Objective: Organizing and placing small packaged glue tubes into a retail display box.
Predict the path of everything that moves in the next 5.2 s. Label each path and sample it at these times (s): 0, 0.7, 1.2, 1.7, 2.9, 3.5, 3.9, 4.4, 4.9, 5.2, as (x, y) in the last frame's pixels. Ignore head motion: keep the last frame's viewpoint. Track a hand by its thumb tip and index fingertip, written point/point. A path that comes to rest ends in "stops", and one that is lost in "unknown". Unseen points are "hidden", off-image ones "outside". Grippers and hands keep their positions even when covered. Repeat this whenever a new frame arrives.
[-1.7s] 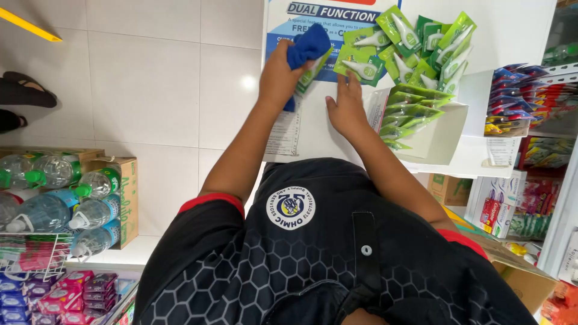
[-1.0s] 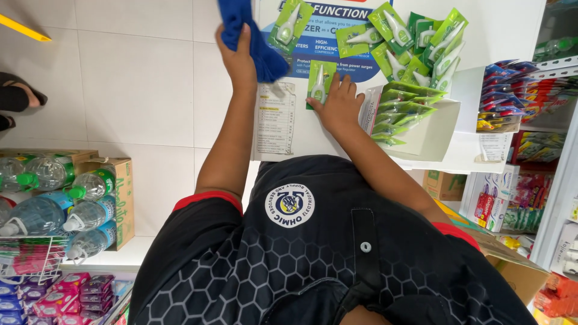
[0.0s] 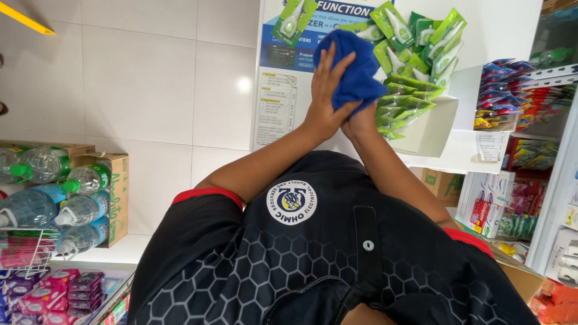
blue cloth: (352, 70) (321, 55) (358, 65) (334, 61) (291, 48) (327, 108) (327, 109) (287, 118) (266, 92) (247, 65)
green glue tube pack: (327, 77) (339, 77) (336, 89) (333, 99) (311, 38) (323, 22) stops
green glue tube pack: (365, 32) (365, 32) (365, 32) (365, 32) (365, 32) (365, 32) (360, 47) (309, 81) (305, 97) (307, 86)
left hand: (363, 100)/(351, 58) (332, 55)/(331, 55) (371, 91)/(350, 38) (344, 60)/(336, 55) (289, 33)/(272, 21) (335, 105)/(334, 88) (335, 106)/(333, 87) (289, 120)/(289, 101) (266, 94)/(262, 73) (236, 58)/(233, 43)
right hand: (345, 82)/(343, 66) (346, 91)/(340, 89) (350, 90)/(349, 78) (340, 109)/(336, 93) (333, 123)/(325, 110) (335, 117)/(327, 120) (336, 119)/(329, 120) (324, 99)/(314, 78) (314, 98)/(315, 88) (311, 88)/(326, 76)

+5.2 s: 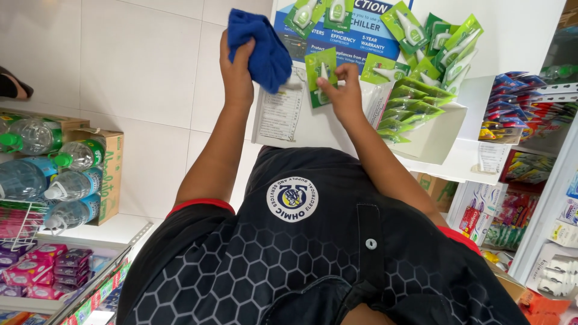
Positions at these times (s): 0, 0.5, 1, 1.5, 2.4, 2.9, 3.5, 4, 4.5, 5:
blue cloth: (260, 51) (340, 63) (317, 37) (369, 55) (326, 82) (322, 45) (288, 36) (288, 53) (287, 45) (331, 64)
green glue tube pack: (322, 78) (344, 97) (374, 69) (355, 101) (362, 74) (352, 39) (321, 36) stops
green glue tube pack: (386, 71) (386, 71) (386, 71) (386, 71) (386, 71) (386, 71) (369, 73) (340, 87) (335, 92) (352, 66)
left hand: (250, 42)/(247, 27) (344, 74)/(337, 36) (289, 35)/(306, 18) (375, 78)/(365, 28) (337, 79)/(326, 60) (324, 47)/(312, 20) (298, 43)/(276, 14) (295, 60)/(280, 33) (288, 35)/(278, 15) (339, 107)/(324, 42)
right hand: (321, 81)/(338, 71) (339, 96)/(342, 78) (374, 86)/(362, 75) (356, 97)/(352, 100) (354, 95)/(356, 94) (348, 110)/(344, 98) (322, 106)/(328, 93) (347, 95)/(340, 65) (329, 103)/(342, 88) (349, 75)/(345, 58)

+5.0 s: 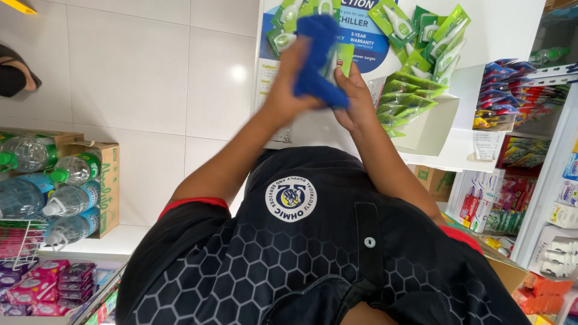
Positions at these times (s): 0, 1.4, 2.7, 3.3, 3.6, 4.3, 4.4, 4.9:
blue cloth: (319, 61) (363, 109) (268, 43) (343, 76) (352, 85) (348, 78) (351, 65) (356, 95)
green glue tube pack: (340, 63) hidden (323, 24) (329, 13) stops
left hand: (330, 104)/(310, 40) (341, 129)/(379, 79) (286, 55)/(274, 24) (340, 81)/(346, 61) (347, 91)/(356, 79) (338, 62)/(346, 42) (330, 40)/outside (378, 68)/(360, 55)
right hand: (338, 71)/(333, 54) (346, 92)/(342, 90) (337, 52)/(318, 63) (342, 99)/(368, 62) (350, 103)/(368, 79) (358, 99)/(371, 93) (366, 92)/(377, 78) (387, 73)/(404, 58)

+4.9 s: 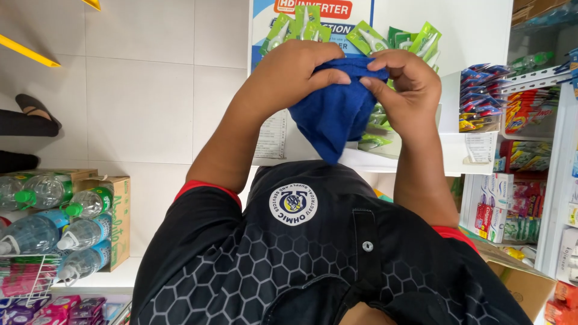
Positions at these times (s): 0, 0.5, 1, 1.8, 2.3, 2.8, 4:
blue cloth: (336, 104) (328, 34) (344, 98) (387, 50) (385, 60) (382, 63) outside
green glue tube pack: (424, 42) (424, 42) (424, 42) (424, 42) (412, 27) (410, 20) (438, 46)
green glue tube pack: hidden hidden hidden hidden hidden (434, 18) (471, 42)
left hand: (349, 78)/(335, 69) (333, 32)/(334, 12) (372, 151)/(380, 134) (368, 51)/(371, 31) (420, 40)/(397, 22) (414, 40)/(394, 17) outside
right hand: (362, 83)/(374, 68) (355, 87)/(319, 100) (365, 83)/(333, 84) (451, 65)/(424, 48) (408, 63)/(423, 49) (419, 50)/(425, 24) (465, 43)/(427, 32)

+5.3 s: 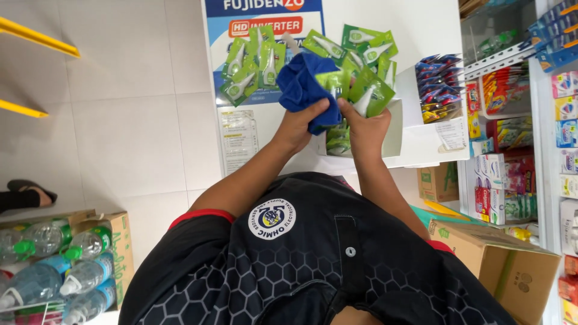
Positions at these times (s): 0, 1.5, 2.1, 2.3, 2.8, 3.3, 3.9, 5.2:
blue cloth: (307, 87) (200, 115) (292, 83) (301, 73) (281, 79) (268, 96) (180, 103) (310, 110)
green glue tube pack: (334, 88) (279, 65) stops
green glue tube pack: (368, 95) (285, 83) (292, 114) (295, 125) (301, 103) (295, 93) (260, 100) (263, 96)
left hand: (329, 104)/(322, 94) (195, 112)/(197, 108) (319, 113)/(300, 73) (316, 86)/(304, 58) (289, 93)/(286, 81) (291, 117)/(273, 101) (181, 104)/(181, 100) (313, 111)/(298, 113)
right hand: (337, 101)/(357, 88) (269, 84)/(272, 83) (301, 92)/(283, 87) (312, 97)/(287, 94) (312, 91)/(303, 89) (299, 91)/(296, 88) (270, 100)/(270, 105) (371, 113)/(362, 90)

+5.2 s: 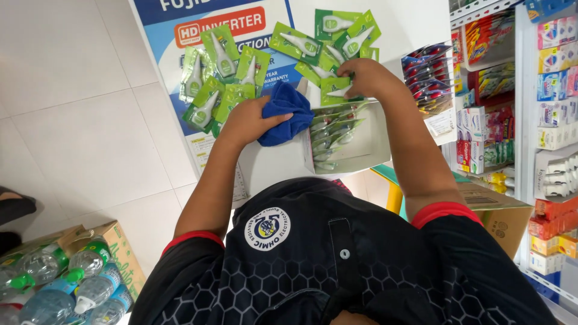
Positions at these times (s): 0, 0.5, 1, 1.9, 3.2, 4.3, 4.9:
blue cloth: (285, 114) (258, 73) (325, 97) (273, 135) (222, 152) (164, 118) (151, 118)
green glue tube pack: (341, 90) (348, 46) (340, 67) (322, 113) (327, 151) (242, 122) (223, 72)
left hand: (288, 117)/(273, 117) (254, 81)/(248, 75) (352, 116)/(328, 79) (309, 161)/(295, 133) (257, 166)/(221, 138) (191, 129)/(151, 104) (177, 125)/(140, 103)
right hand: (352, 101)/(340, 75) (344, 65)/(346, 48) (325, 101)/(321, 85) (324, 126)/(318, 111) (328, 170)/(334, 163) (246, 118)/(243, 111) (248, 83)/(239, 82)

